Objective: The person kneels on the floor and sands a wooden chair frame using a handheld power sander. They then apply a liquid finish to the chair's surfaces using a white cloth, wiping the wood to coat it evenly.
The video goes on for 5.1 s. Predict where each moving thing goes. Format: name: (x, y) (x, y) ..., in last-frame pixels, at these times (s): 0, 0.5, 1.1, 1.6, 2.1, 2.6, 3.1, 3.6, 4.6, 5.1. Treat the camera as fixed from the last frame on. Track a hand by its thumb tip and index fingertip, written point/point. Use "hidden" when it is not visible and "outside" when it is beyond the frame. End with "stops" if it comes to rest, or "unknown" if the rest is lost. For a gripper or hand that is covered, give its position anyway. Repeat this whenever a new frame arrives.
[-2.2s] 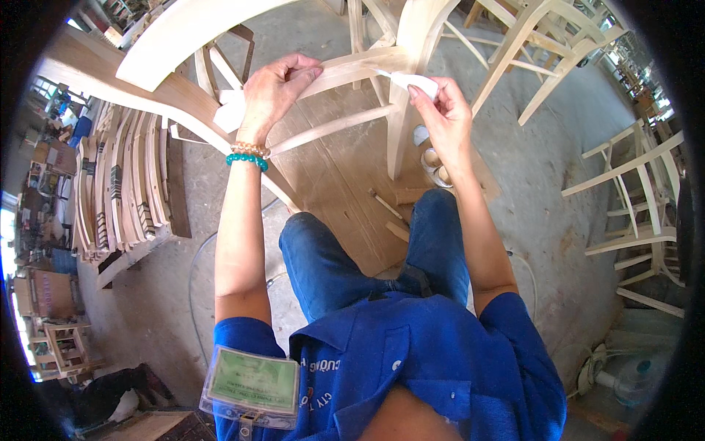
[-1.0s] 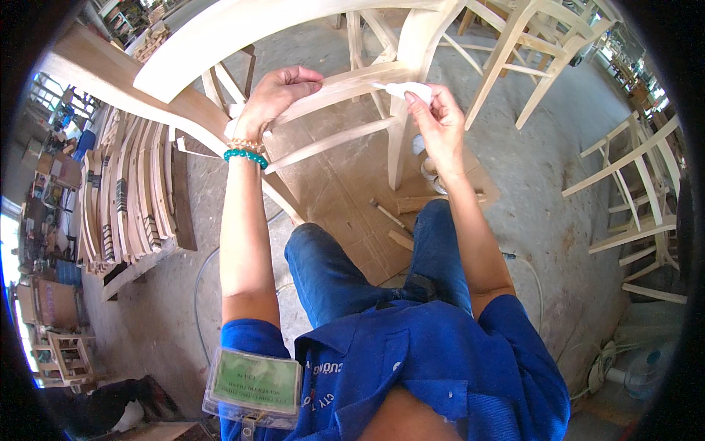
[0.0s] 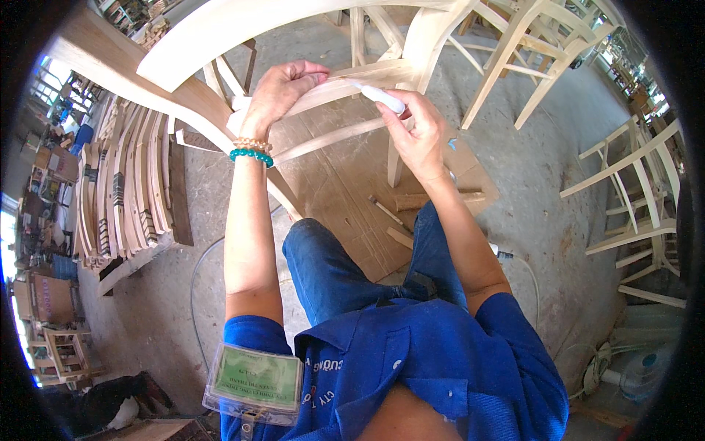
light wooden chair frame: (333, 88) (334, 86) (334, 85) (337, 84) (304, 85) (328, 90) (319, 88) stops
small white glue bottle: (383, 99) (378, 102) (387, 101) (417, 99) (422, 92) (463, 107) (431, 93) (412, 81) (437, 84) (444, 86)
left hand: (320, 76)/(325, 73) (322, 75)/(326, 72) (320, 74)/(323, 66) (325, 85)/(331, 70) (333, 98)/(339, 73) (325, 107)/(324, 71) (293, 114)/(296, 80) stops
right hand: (381, 105)/(388, 93) (383, 113)/(385, 98) (391, 109)/(396, 98) (414, 106)/(421, 98) (421, 100)/(426, 95) (465, 109)/(464, 107) (433, 98)/(435, 96) (415, 83)/(414, 82) (440, 84)/(438, 84) (448, 87)/(446, 88)

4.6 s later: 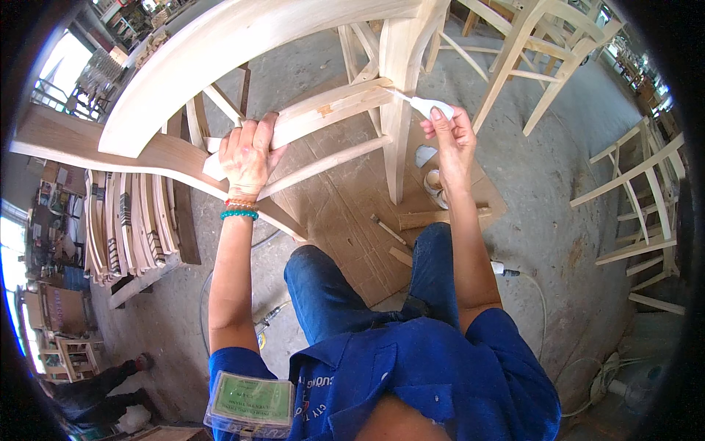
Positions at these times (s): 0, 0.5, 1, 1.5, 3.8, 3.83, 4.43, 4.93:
light wooden chair frame: (303, 119) (302, 117) (303, 117) (302, 118) (256, 43) (255, 48) (258, 43) (260, 50)
small white glue bottle: (432, 108) (440, 110) (440, 111) (430, 111) (430, 80) (431, 86) (458, 81) (348, 27)
left hand: (281, 146)/(275, 114) (280, 146)/(274, 114) (279, 145)/(273, 114) (279, 145)/(274, 115) (173, 184)/(209, 173) (173, 189)/(208, 176) (203, 170)/(205, 173) (208, 182)/(211, 185)
right hand: (434, 109)/(433, 108) (443, 112)/(442, 111) (442, 114)/(444, 112) (431, 114)/(434, 112) (434, 87)/(423, 85) (437, 91)/(426, 89) (457, 83)/(449, 81) (352, 37)/(358, 26)

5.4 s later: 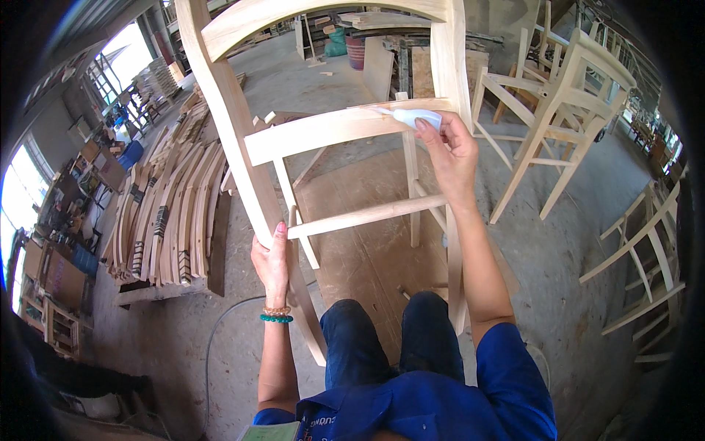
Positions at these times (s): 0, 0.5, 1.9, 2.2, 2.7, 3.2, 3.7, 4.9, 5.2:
light wooden chair frame: (344, 126) (345, 126) (344, 124) (347, 123) (346, 123) (346, 121) (353, 165) (357, 125) (356, 124)
small white glue bottle: (418, 118) (413, 118) (461, 123) (481, 128) (482, 128) (491, 129) (538, 264) (471, 374) (471, 374)
power sander with yellow pad: (504, 334) (504, 334) (504, 334) (504, 334) (504, 334) (504, 334) (504, 334) (488, 340) (508, 322)
left hand: (282, 223)/(277, 227) (282, 223)/(277, 228) (278, 224)/(274, 226) (278, 224)/(275, 226) (278, 224)/(276, 226) (277, 223)/(275, 226) (269, 219)/(270, 223) (347, 146)/(341, 106) (348, 141)/(342, 104)
right hand: (417, 122)/(420, 117) (414, 122)/(417, 119) (457, 123)/(458, 122) (471, 126)/(472, 123) (475, 125)/(476, 125) (481, 126)/(482, 127) (530, 268)/(533, 267) (484, 352)/(495, 328) (504, 328)/(521, 306)

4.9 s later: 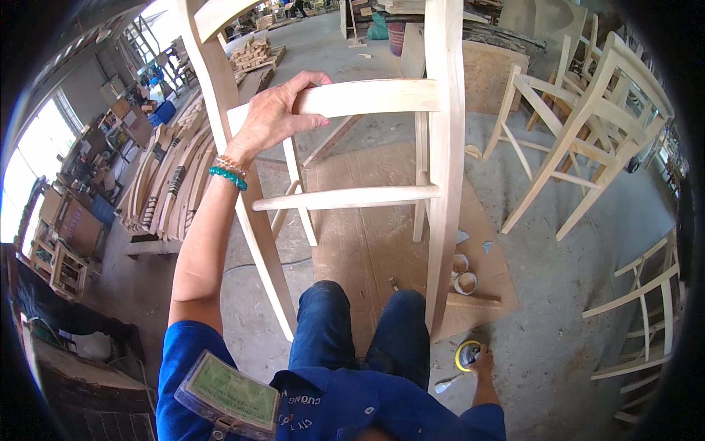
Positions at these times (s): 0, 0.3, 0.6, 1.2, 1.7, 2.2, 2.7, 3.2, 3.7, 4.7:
power sander with yellow pad: (470, 355) (491, 342) (526, 286) (363, 78) (371, 95) (346, 131) (334, 134) (337, 148) (341, 133) (355, 111)
left hand: (328, 125)/(327, 84) (329, 120)/(325, 83) (324, 122)/(325, 83) (329, 116)/(327, 77) (330, 117)/(331, 79) (316, 114)/(330, 82) (303, 96)/(328, 85) (302, 98)/(329, 86) (300, 98)/(324, 85) (295, 99)/(320, 87)
right hand: (464, 367)/(481, 344) (488, 347)/(511, 328) (530, 299)/(561, 273) (373, 70)/(366, 25) (391, 95)/(374, 38) (376, 150)/(360, 89) (351, 158)/(332, 105) (352, 169)/(332, 120) (350, 162)/(335, 109) (340, 129)/(347, 68)

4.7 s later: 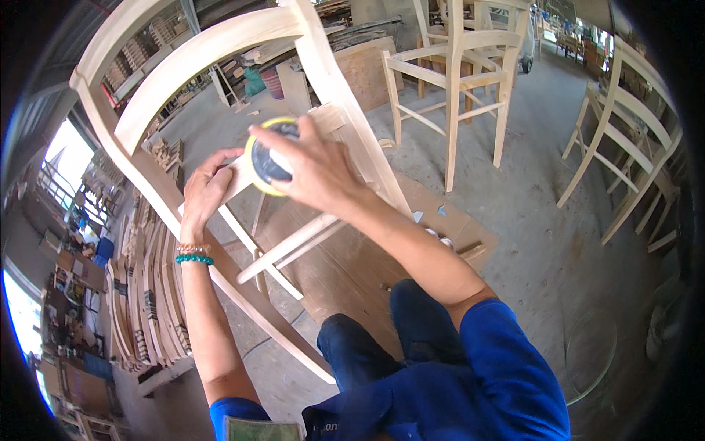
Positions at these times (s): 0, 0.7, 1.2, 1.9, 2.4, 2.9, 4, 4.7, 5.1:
light wooden chair frame: (264, 165) (263, 159) (265, 159) (253, 165) (253, 168) (257, 160) (259, 160) (292, 203) (308, 235)
power sander with yellow pad: (279, 157) (289, 158) (289, 118) (303, 145) (266, 167) (276, 180) (472, 247) (447, 309) (447, 309)
left hand: (225, 173)/(239, 154) (219, 176)/(235, 156) (219, 177)/(237, 156) (224, 176)/(236, 152) (184, 204)/(183, 212) (185, 206)/(185, 216) (208, 232)/(210, 234) (202, 230)/(207, 229) (220, 299)/(212, 289)
right hand: (274, 178)/(258, 126) (284, 176)/(281, 116) (283, 125)/(274, 78) (293, 178)/(287, 121) (271, 192)/(245, 151) (284, 203)/(256, 163) (482, 263)/(493, 232) (459, 241)/(463, 220) (401, 138)/(391, 131)

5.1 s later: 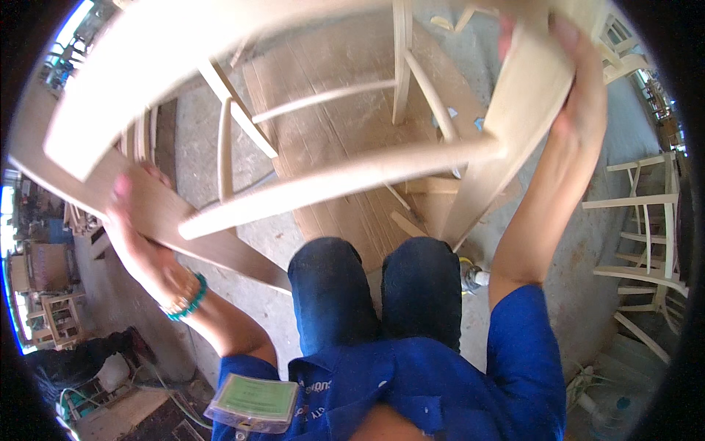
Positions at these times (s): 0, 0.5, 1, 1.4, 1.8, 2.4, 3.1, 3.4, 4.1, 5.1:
light wooden chair frame: (319, 77) (301, 142) (329, 153) (390, 79) (418, 77) (421, 74) (409, 81) (413, 86) (394, 116) (433, 67)
brown square wooden frame: (217, 43) (217, 43) (217, 43) (217, 43) (232, 48) (156, 129) (216, 222) (239, 215) stops
left hand: (125, 182)/(130, 153) (137, 260)/(140, 211) (174, 258)/(188, 201) (141, 82)/(112, 88) (166, 45)/(162, 55) (98, 171)/(115, 173) (178, 282)/(189, 279) (222, 258)/(216, 256) (274, 193)/(267, 181) (367, 32)/(308, 20)
right hand: (560, 27)/(528, 8) (553, 176)/(549, 119) (546, 137)/(540, 108) (561, 108)/(541, 75) (573, 123)/(553, 84) (560, 125)/(539, 92) (560, 125)/(536, 92) (556, 125)/(538, 99) (537, 119)/(516, 96) (459, 166)/(445, 159)

